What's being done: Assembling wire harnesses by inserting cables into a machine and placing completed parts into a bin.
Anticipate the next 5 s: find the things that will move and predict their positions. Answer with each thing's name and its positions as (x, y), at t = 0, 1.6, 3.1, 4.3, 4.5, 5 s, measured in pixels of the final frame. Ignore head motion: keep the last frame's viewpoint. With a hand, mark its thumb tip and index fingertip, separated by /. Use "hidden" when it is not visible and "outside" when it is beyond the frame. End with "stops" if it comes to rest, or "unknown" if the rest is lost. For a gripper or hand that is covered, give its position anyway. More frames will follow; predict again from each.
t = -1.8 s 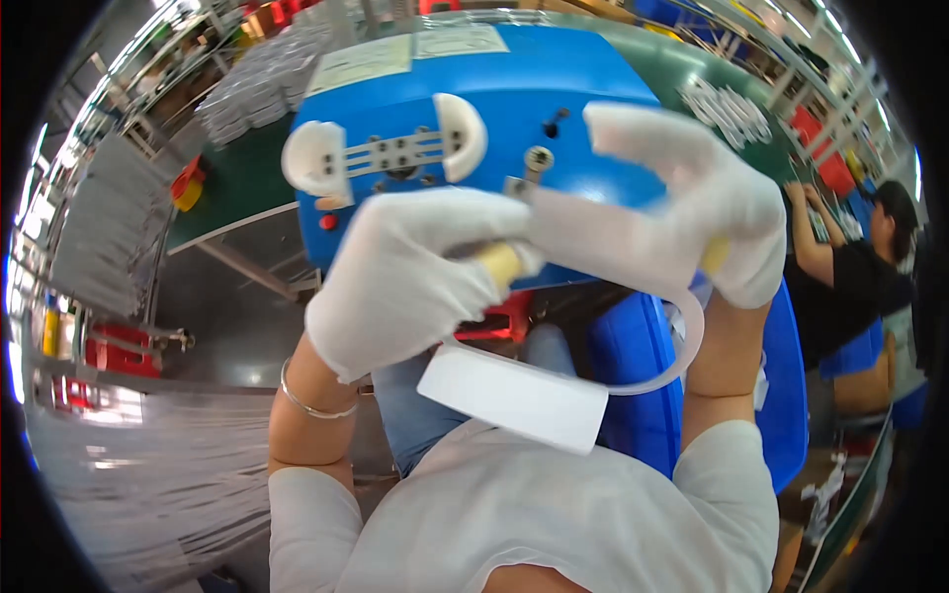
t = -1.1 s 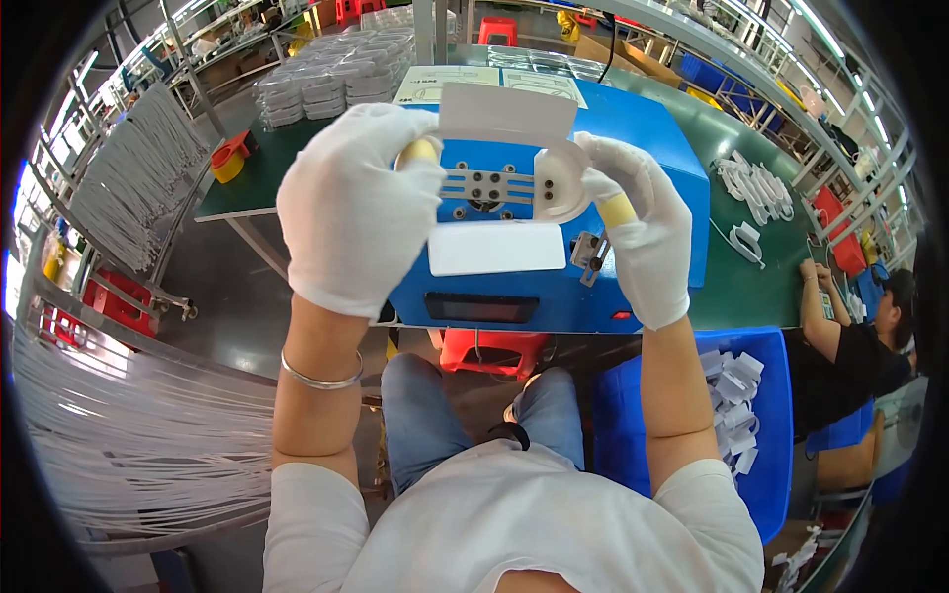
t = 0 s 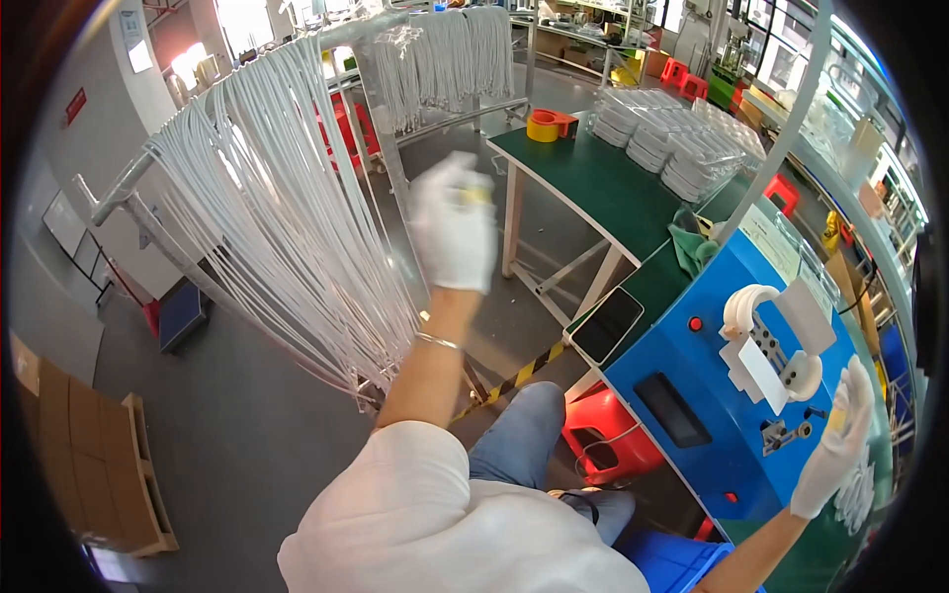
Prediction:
white cable: hidden (610, 423) (679, 458) (766, 549) (779, 574) (772, 537)
left hand: (487, 184)/(477, 172) (503, 256)/(537, 295) (718, 301)/(712, 297) (625, 409)/(623, 401) (631, 477)/(636, 473) (603, 491)/(609, 491)
right hand: (841, 399)/(856, 362) (779, 554)/(794, 545) (774, 505)/(770, 507) (840, 509)/(833, 513) (830, 517)/(823, 522) (823, 492)/(816, 501)

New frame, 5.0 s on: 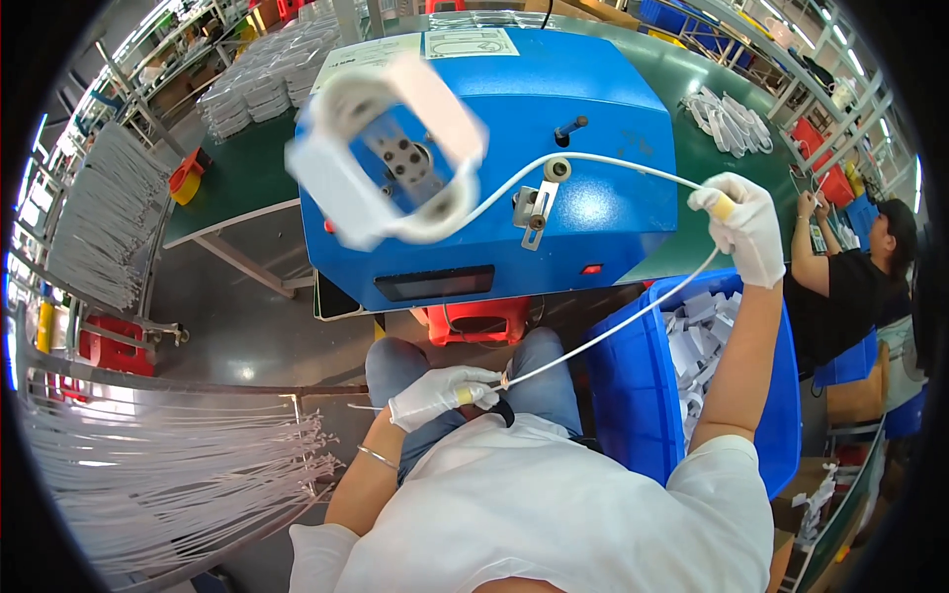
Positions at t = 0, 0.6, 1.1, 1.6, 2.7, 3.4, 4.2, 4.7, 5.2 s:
white cardboard cable holder: (389, 151) (389, 151) (389, 151) (389, 151) (406, 162) (411, 159) (406, 163) (404, 164) (553, 151)
white cable: (690, 274) (636, 171) (503, 143) (488, 138) (381, 107) (378, 106) (352, 120) (370, 112) (651, 197)
left hand: (482, 391)/(495, 379) (526, 395)/(537, 381) (368, 135)/(406, 114) (306, 104)/(338, 89) (352, 123)/(358, 85) (358, 124)/(359, 102) (325, 196)/(293, 142) (426, 234)/(430, 176) (371, 335)/(351, 218)
right hand: (700, 188)/(702, 202) (676, 193)/(671, 199) (585, 55)/(586, 51) (457, 47)/(433, 21) (414, 100)/(405, 91) (381, 101)/(407, 107) (366, 110)/(400, 114) (440, 120)/(419, 105) (679, 59)/(670, 73)

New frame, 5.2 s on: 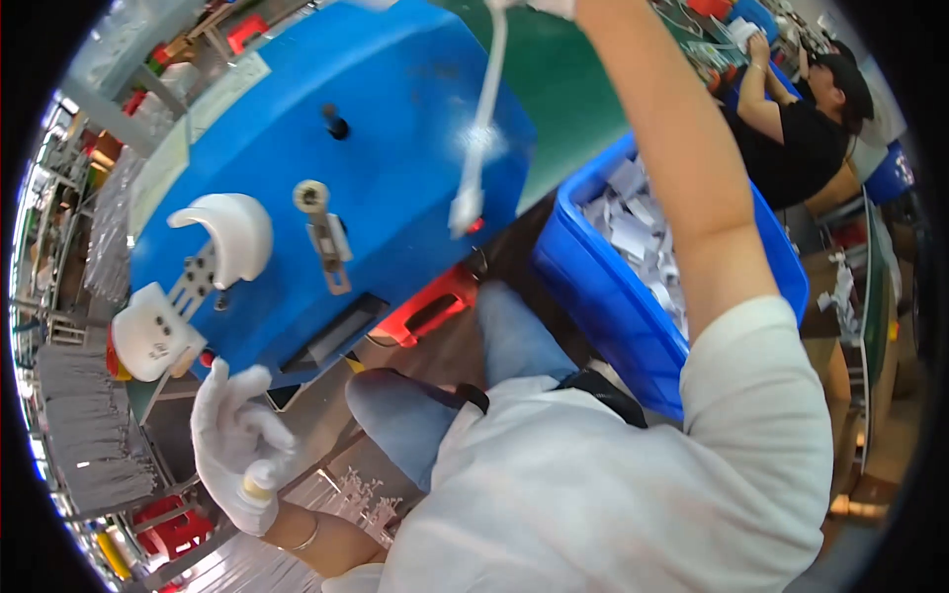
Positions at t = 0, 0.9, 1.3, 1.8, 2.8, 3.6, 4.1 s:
white cardboard cable holder: (353, 142) (530, 46) stops
white cable: (482, 119) (552, 67) stops
white cardboard cable holder: hidden (660, 187) (620, 173) (321, 167) (172, 313) stops
left hand: (266, 478)/(208, 358) (289, 530)/(247, 418) (229, 565)/(140, 469) (333, 385)/(199, 286) (136, 328)/(135, 300) (172, 504)/(169, 511) outside
right hand: outside (655, 190)/(649, 190) (670, 172)/(663, 164) (520, 251)/(516, 235) (209, 231)/(222, 190) (242, 159)/(210, 146) (241, 382)/(208, 362)

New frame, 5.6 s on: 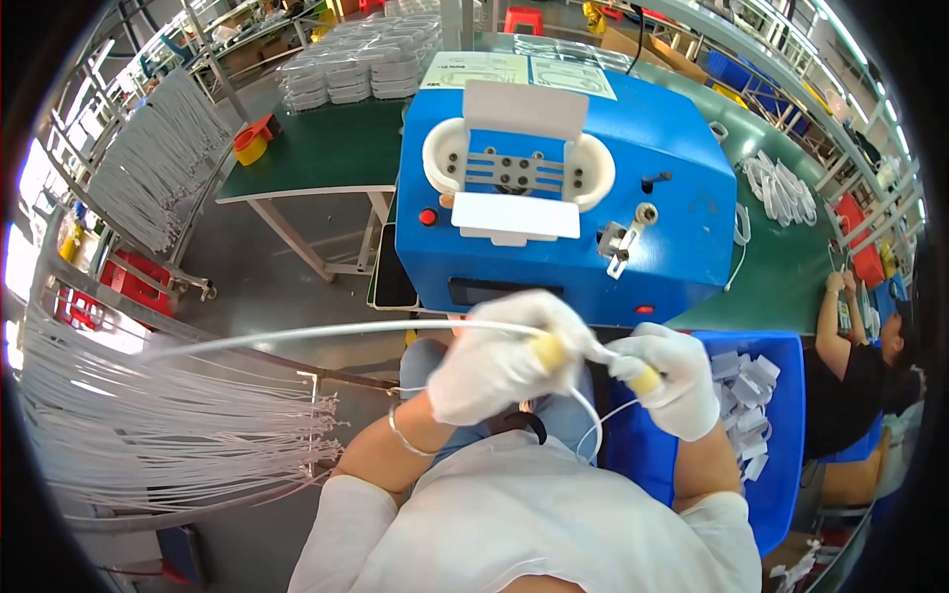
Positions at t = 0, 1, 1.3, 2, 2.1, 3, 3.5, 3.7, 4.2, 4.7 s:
white cable: (474, 325) (573, 381) (650, 428) (712, 395) (736, 364) (703, 350) (664, 230) (583, 205) (589, 171) (520, 126)
left hand: (563, 334)/(563, 341) (448, 190)/(437, 181) (423, 205)/(395, 161) (448, 408)/(462, 376) (491, 414)/(508, 386) (529, 424)/(539, 408) (571, 409)/(591, 380) (525, 353)/(555, 324) (510, 85)/(534, 87) (458, 128)/(472, 98)
right hand: (624, 361)/(619, 358) (773, 307)/(764, 318) (784, 207)/(779, 209) (794, 258)/(788, 263) (788, 268)/(782, 277) (735, 263)/(730, 277) (698, 245)/(690, 264) (690, 199)/(693, 195) (571, 50)/(560, 24) (578, 152)/(563, 130)

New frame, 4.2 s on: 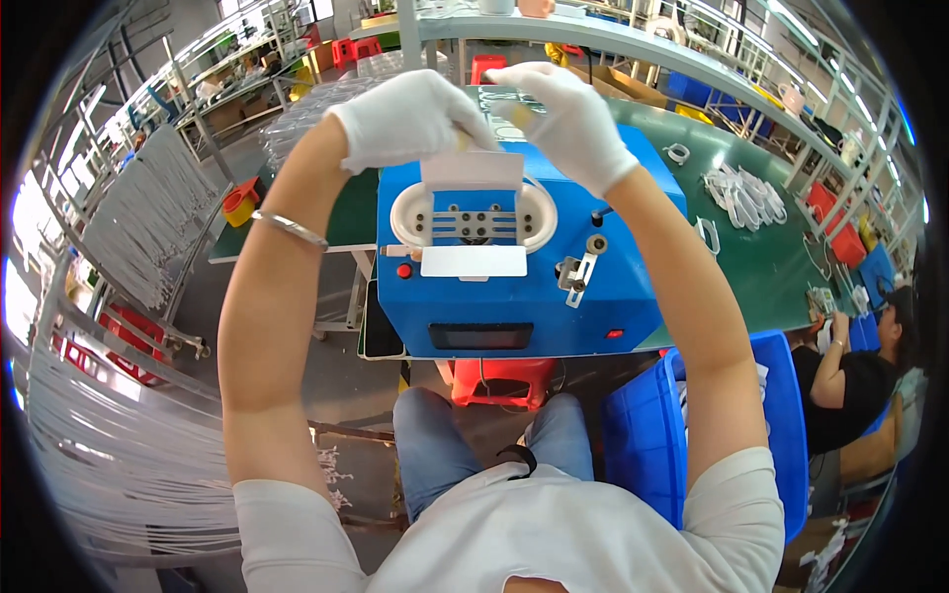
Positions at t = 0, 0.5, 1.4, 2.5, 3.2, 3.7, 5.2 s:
white cardboard cable holder: (473, 215) (474, 225) (483, 225) (479, 223) (563, 196) (711, 237) (711, 237)
white cable: (546, 212) (476, 179) (478, 174) (461, 178) (605, 313) (719, 262) (719, 262)
left hand: (458, 148)/(479, 146) (419, 191)/(429, 162) (446, 189)/(450, 162) (399, 235)/(401, 201) (498, 468)/(474, 264) (451, 419)/(446, 383) (491, 312)/(488, 316)
right hand: (509, 107)/(497, 85) (524, 198)/(508, 180) (500, 179)/(485, 171) (528, 165)/(496, 168) (641, 168)/(621, 155) (729, 358)/(733, 357) (616, 419)/(603, 424)

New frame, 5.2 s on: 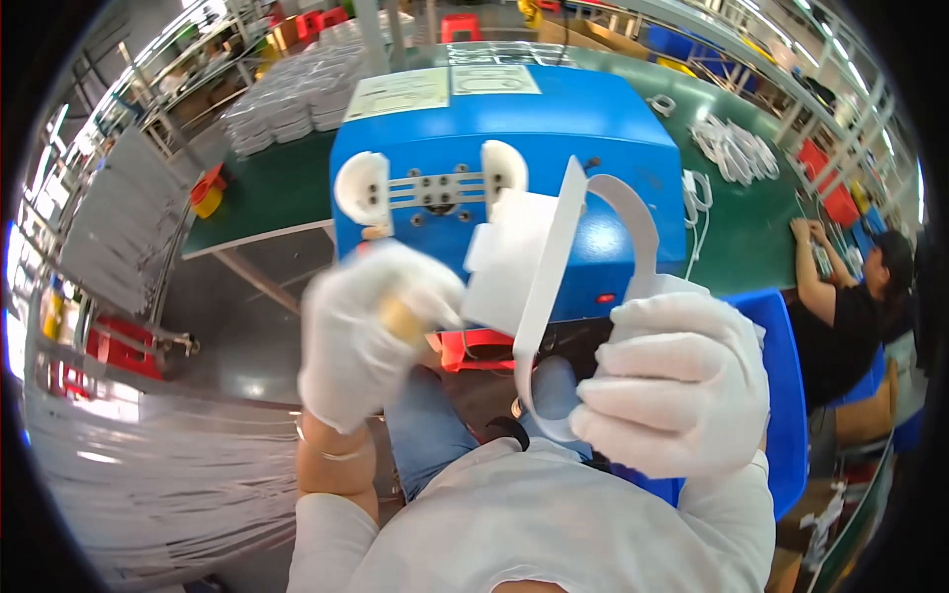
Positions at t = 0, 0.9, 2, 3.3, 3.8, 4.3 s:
white cardboard cable holder: (564, 289) (444, 192) (411, 186) (423, 183) stops
white cable: hidden hidden hidden (189, 360) (541, 351) (588, 361)
left hand: (452, 298)/(453, 299) (387, 164)/(389, 140) (420, 245)/(439, 248) (331, 397)/(336, 384) (439, 457)/(440, 416) (529, 373)/(538, 375)
right hand: (610, 411)/(595, 423) (580, 161)/(591, 113) (465, 126)/(453, 125) (443, 365)/(414, 273) (733, 266)/(691, 235) (760, 263)/(764, 221)

